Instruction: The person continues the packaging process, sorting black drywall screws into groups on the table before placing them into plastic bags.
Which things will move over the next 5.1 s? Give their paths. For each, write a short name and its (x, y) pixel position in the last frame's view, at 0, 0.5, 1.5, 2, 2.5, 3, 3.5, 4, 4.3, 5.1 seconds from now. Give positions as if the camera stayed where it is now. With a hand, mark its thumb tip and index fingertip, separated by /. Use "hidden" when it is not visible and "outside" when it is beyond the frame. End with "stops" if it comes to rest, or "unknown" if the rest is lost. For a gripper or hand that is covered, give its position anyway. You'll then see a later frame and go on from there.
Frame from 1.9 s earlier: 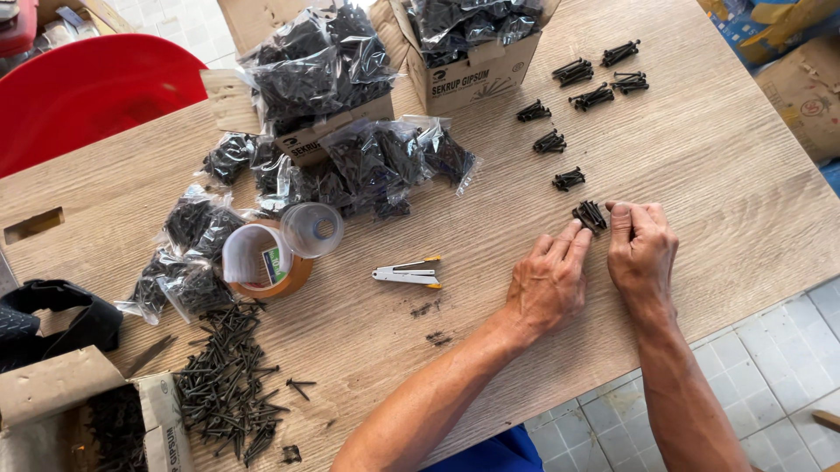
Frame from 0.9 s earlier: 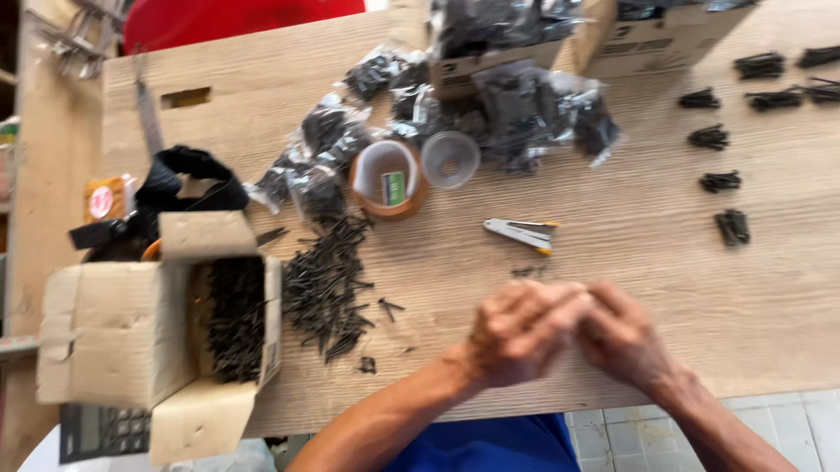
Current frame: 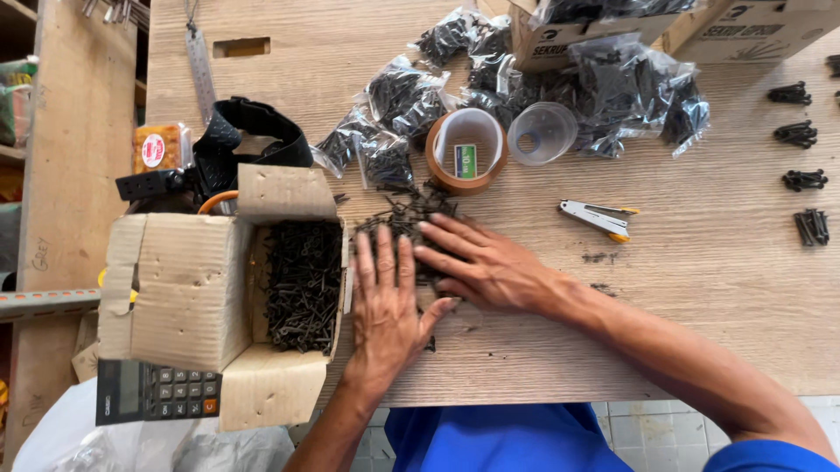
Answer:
left hand: (457, 302)/(409, 239) (484, 301)/(444, 227) (497, 319)/(490, 252) (504, 319)/(496, 255) (720, 337)/(733, 276) (782, 290)/(793, 244) (785, 289)/(796, 244) (500, 262)/(513, 240) (476, 288)/(485, 266) (505, 279)/(507, 264)
right hand: (439, 283)/(415, 251) (469, 283)/(451, 236) (535, 282)/(522, 270) (765, 225)/(779, 224) (813, 237)/(814, 234) (825, 233)/(828, 229) outside (569, 297)/(554, 283) (510, 277)/(490, 264) (533, 279)/(532, 257)

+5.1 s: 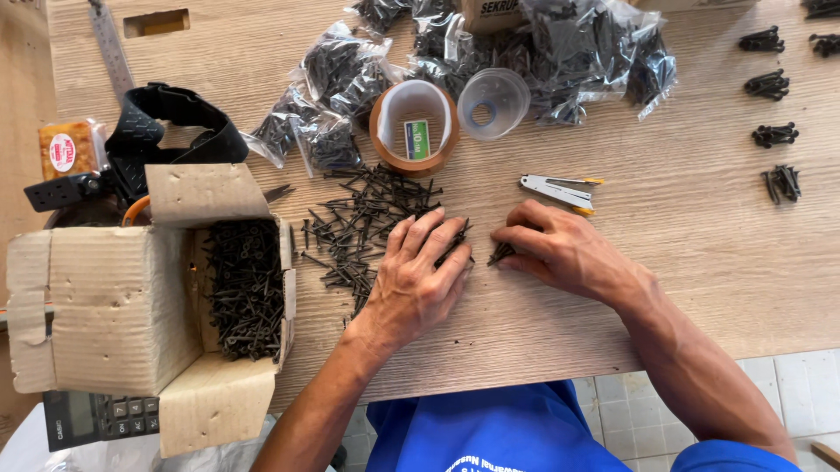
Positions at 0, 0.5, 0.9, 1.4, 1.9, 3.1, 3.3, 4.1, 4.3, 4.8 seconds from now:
small bundle of black screws: (501, 252) (502, 253) (504, 251) (500, 270) (498, 271) (516, 271) (517, 271) (512, 279) (515, 279) hidden
left hand: (467, 264)/(467, 248) (489, 268)/(489, 246) (492, 265)/(493, 247) (481, 291)/(491, 276) (478, 294)/(490, 275) (515, 294)/(515, 270) (509, 282)/(512, 275) (506, 282)/(511, 265) (507, 287)/(515, 277) (498, 309)/(508, 306)
right hand: (498, 260)/(495, 238) (512, 260)/(504, 243) (513, 259)/(497, 237) (485, 224)/(475, 222) (481, 223)/(484, 224) (519, 238)/(524, 233) (518, 237)/(525, 232) (521, 267)/(530, 260) (523, 252)/(533, 245) (467, 258)/(449, 239)

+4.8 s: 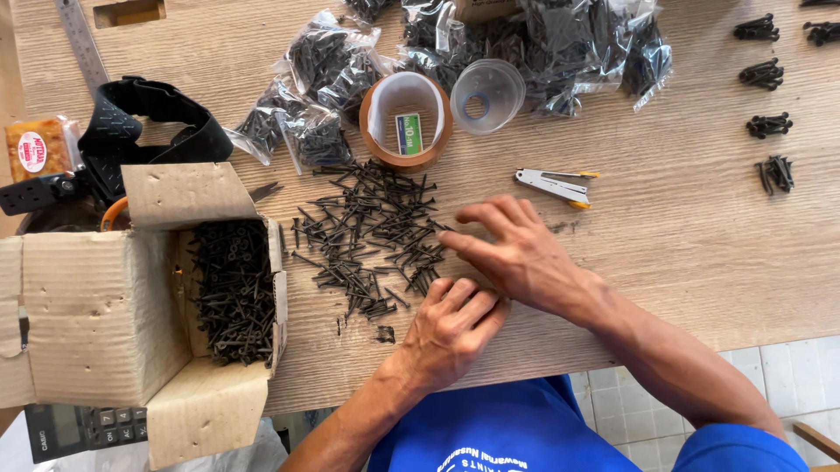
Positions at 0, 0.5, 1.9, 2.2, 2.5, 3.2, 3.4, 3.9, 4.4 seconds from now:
left hand: (495, 306)/(504, 303) (493, 301)/(500, 305) (500, 310)/(497, 314) (501, 307)/(502, 306) (509, 306)/(493, 270) (498, 332)/(485, 281) (489, 313)/(483, 291) (491, 307)/(491, 276) (480, 302)/(496, 290)
right hand: (462, 253)/(443, 235) (465, 236)/(454, 231) (488, 234)/(496, 232) (523, 248)/(531, 248) (526, 262)/(526, 235) (497, 258)/(496, 239) (499, 269)/(497, 259) (504, 315)/(496, 281) (514, 309)/(502, 290)

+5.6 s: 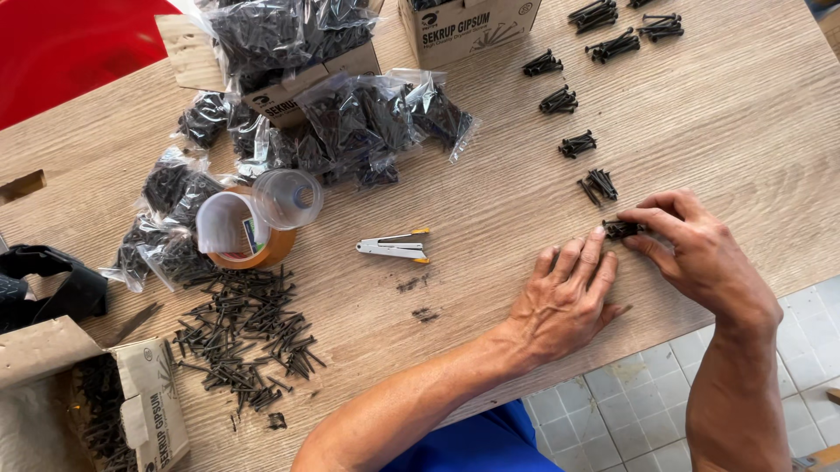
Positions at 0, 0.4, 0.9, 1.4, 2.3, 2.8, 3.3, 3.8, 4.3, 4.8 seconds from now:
small bundle of black screws: hidden hidden hidden (288, 360) (362, 306) (359, 317) stops
left hand: (625, 303)/(610, 253) (602, 303)/(598, 278) (275, 319)/(270, 303) (213, 300)/(207, 292) (373, 347)/(341, 334) (364, 346)/(345, 332) (287, 337)/(290, 331) (324, 384)/(326, 377) (318, 395)/(329, 389) (309, 395)/(321, 396)
right hand: (632, 241)/(620, 215) (627, 248)/(629, 213) (388, 352)/(376, 342) (315, 368)/(333, 348) (389, 306)/(387, 298) (387, 319)/(380, 300) (366, 337)/(354, 331) (354, 370)/(347, 349) (337, 375)/(337, 365) (326, 336)/(326, 340)

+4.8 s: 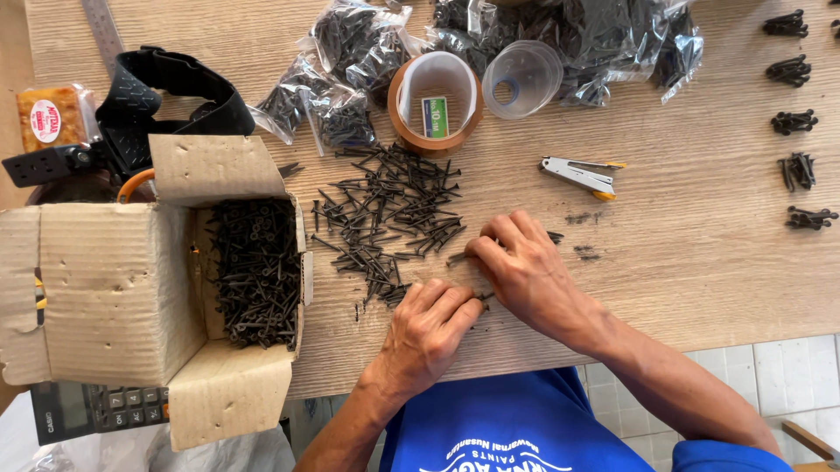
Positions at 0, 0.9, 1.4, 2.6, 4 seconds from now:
small bundle of black screws: (554, 237) (554, 237) (554, 237) (581, 278) (834, 257)
left hand: (466, 302)/(477, 306) (462, 316)/(463, 283) (459, 325)/(466, 284) (544, 289)/(567, 268) (760, 289)/(801, 251)
right hand: (474, 249)/(474, 253) (476, 314)/(467, 290) (482, 317)/(469, 301) (582, 284)/(567, 269) (793, 281)/(806, 244)

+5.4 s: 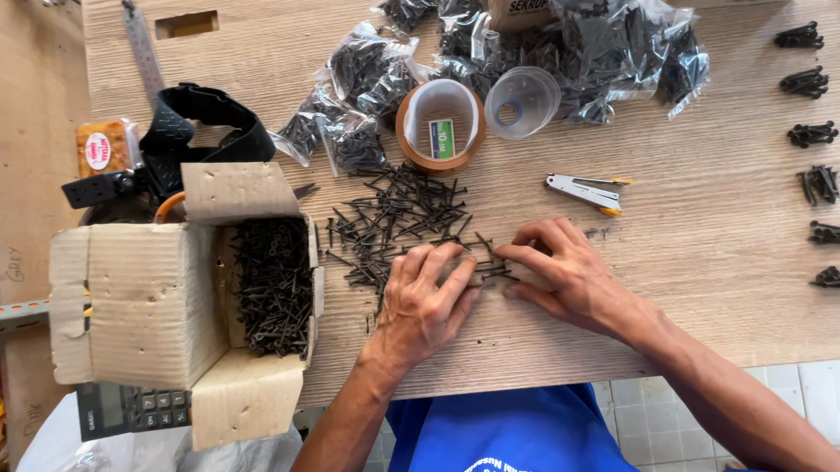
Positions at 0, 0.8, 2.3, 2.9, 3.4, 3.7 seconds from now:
left hand: (478, 287)/(475, 259) (483, 290)/(486, 277) (482, 289)/(491, 238) (495, 288)/(505, 251) (495, 292)/(505, 265) (493, 291)/(504, 266)
right hand: (503, 288)/(497, 254) (516, 290)/(513, 283) (500, 277)/(508, 279) (540, 251)/(541, 247) (518, 268)/(517, 242) (521, 266)/(527, 261)

